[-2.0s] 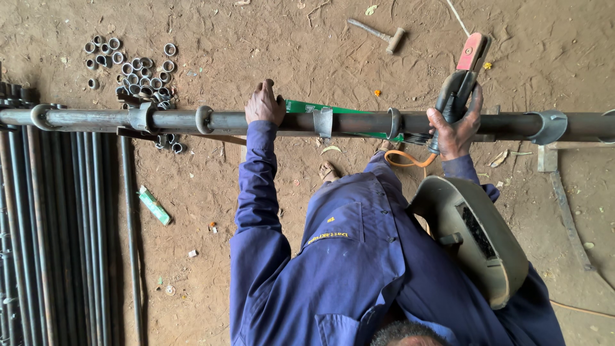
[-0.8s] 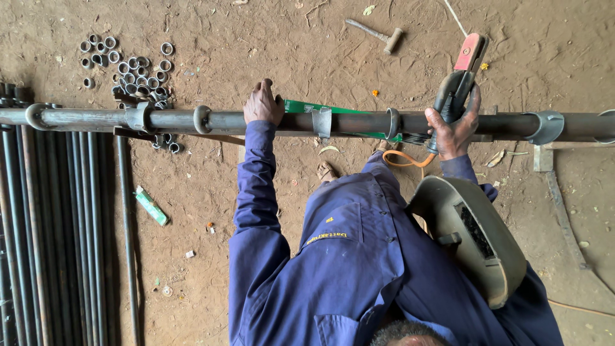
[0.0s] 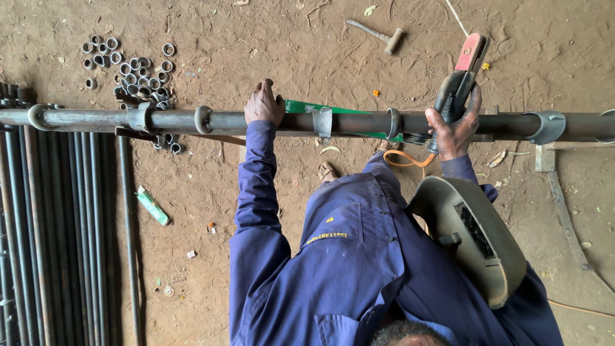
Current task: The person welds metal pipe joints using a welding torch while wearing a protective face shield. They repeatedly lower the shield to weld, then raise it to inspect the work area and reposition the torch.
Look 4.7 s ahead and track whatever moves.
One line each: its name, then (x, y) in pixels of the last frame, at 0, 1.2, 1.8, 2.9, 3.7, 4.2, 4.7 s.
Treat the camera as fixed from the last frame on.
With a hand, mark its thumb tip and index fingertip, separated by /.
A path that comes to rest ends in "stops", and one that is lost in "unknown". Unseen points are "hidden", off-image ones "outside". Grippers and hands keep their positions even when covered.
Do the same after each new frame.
left hand: (280, 96)/(270, 84) (279, 96)/(270, 83) (280, 97)/(271, 84) (280, 98)/(271, 85) (282, 97)/(273, 85) (320, 117)/(317, 98) (418, 224)/(433, 208)
right hand: (428, 112)/(473, 82) (429, 112)/(472, 82) (429, 112)/(472, 82) (429, 113)/(473, 83) (432, 113)/(475, 84) (440, 107)/(481, 79) (437, 109)/(479, 78)

